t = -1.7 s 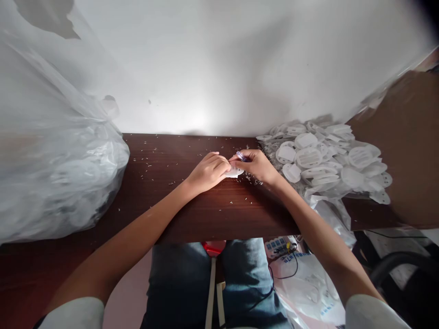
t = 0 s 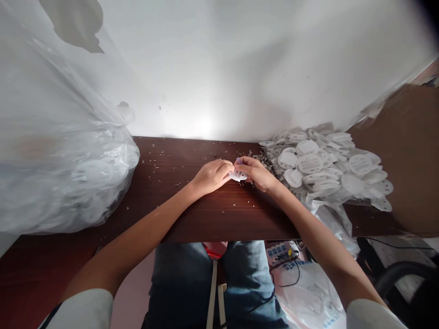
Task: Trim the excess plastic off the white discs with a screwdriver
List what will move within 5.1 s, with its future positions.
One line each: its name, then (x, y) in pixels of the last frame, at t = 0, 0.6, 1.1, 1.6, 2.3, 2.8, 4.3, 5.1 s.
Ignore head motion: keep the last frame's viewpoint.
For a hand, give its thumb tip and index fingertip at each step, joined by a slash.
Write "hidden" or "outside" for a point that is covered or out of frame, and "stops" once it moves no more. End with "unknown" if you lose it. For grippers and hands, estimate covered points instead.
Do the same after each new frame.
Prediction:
white plastic disc: (237, 175) (236, 175) (234, 172) (222, 151) (222, 157) (223, 153) (230, 159) (227, 152)
left hand: (231, 172)/(233, 174) (231, 174)/(236, 171) (231, 171)/(234, 168) (229, 158)/(221, 152) (229, 162)/(222, 159) (229, 157)/(223, 154) (236, 170)/(228, 145) (221, 142)/(227, 144)
right hand: (233, 167)/(236, 168) (235, 164)/(237, 165) (237, 159)/(238, 161) (236, 162)/(233, 160) (235, 165)/(233, 162) (239, 158)/(236, 157) (237, 156)/(238, 161) (237, 154)/(239, 164)

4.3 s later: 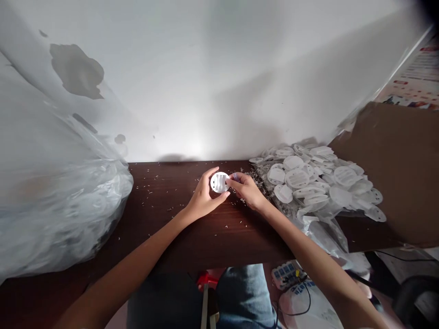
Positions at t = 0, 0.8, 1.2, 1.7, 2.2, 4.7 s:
white plastic disc: (219, 182) (215, 176) (199, 159) (200, 163) hidden hidden
left hand: (226, 192)/(217, 169) (209, 169)/(216, 168) (192, 150)/(195, 152) (194, 152)/(196, 154) (43, 160)/(10, 154) (289, 191)/(288, 172)
right hand: (225, 179)/(228, 183) (225, 178)/(229, 185) (232, 171)/(230, 183) (239, 166)/(234, 178) (238, 167)/(235, 179) (236, 173)/(237, 170)

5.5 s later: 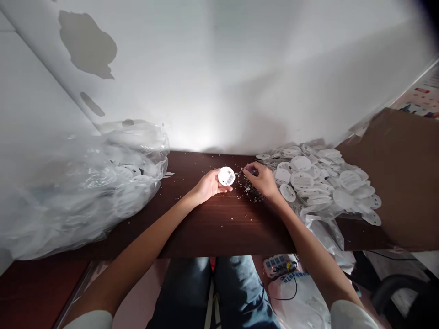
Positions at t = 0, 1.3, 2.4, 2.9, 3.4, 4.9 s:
white plastic disc: (226, 176) (229, 172) (228, 183) (225, 184) (224, 187) (229, 177)
small purple-handled screwdriver: (248, 171) (248, 170) (245, 177) (241, 177) (238, 181) (243, 177)
left hand: (221, 169)/(229, 173) (231, 177)/(230, 171) (221, 172)/(231, 186) (219, 172)/(231, 188) (220, 170)/(229, 187) (231, 178)/(230, 178)
right hand: (245, 170)/(245, 171) (237, 173)/(237, 175) (232, 179)/(232, 177) (233, 177)/(230, 177) (229, 184)/(231, 183) (232, 179)/(233, 180)

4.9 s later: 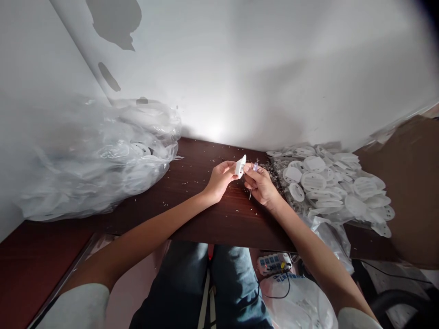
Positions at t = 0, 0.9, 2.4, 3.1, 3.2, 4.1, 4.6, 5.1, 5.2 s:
white plastic disc: (240, 166) (243, 168) (253, 186) (253, 185) (253, 185) (248, 184) (254, 185) stops
small purple-handled screwdriver: (255, 167) (271, 166) (266, 181) (265, 181) (265, 181) (259, 182) (263, 181) stops
left hand: (242, 167)/(240, 168) (240, 163)/(244, 164) (252, 178)/(258, 181) (250, 175)/(258, 180) (250, 175)/(258, 180) (245, 172)/(255, 180) (250, 177)/(256, 179) stops
right hand: (244, 168)/(243, 170) (279, 154)/(270, 167) (310, 153)/(288, 176) (307, 156)/(293, 178) (305, 157)/(293, 177) (299, 159)/(286, 181) (307, 157)/(289, 179) stops

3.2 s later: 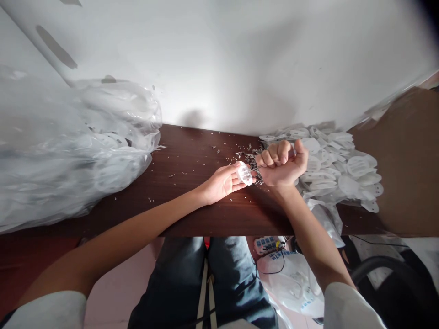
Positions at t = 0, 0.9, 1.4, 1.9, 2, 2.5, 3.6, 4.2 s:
right hand: (301, 138)/(286, 162) (294, 141)/(279, 166) (303, 137)/(283, 164) (304, 138)/(283, 165) (305, 138)/(283, 165) (303, 141)/(281, 166) stops

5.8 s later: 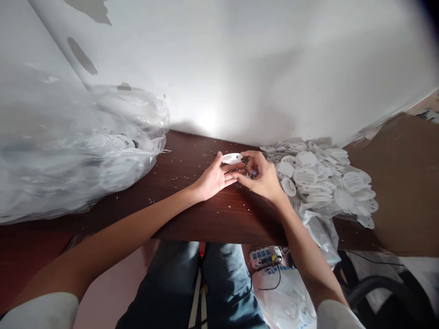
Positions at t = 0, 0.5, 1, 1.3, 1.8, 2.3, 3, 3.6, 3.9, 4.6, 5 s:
white plastic disc: (232, 158) (234, 164) (226, 157) (226, 159) (224, 159) (223, 159) (227, 167) (237, 174) (234, 168) stops
small purple-handled screwdriver: (253, 172) (253, 162) (244, 164) (240, 165) (237, 166) (232, 165) (248, 157) (250, 156) (246, 155) stops
left hand: (221, 151)/(239, 158) (226, 153)/(242, 165) (233, 162)/(231, 160) (232, 164)/(230, 165) (229, 164)/(225, 167) (230, 164)/(225, 168) (227, 173)/(227, 161) (230, 175)/(236, 176) (226, 171)/(233, 172) (229, 173)/(228, 163) (227, 172)/(233, 159)
right hand: (241, 170)/(245, 159) (244, 159)/(242, 165) (237, 169)/(240, 164) (237, 168)/(235, 167) (234, 169)/(232, 169) (235, 169)/(234, 169) (248, 157)/(248, 158) (247, 155)/(245, 154) (238, 155)/(234, 157) (235, 158)/(235, 160) (234, 159)/(235, 158)

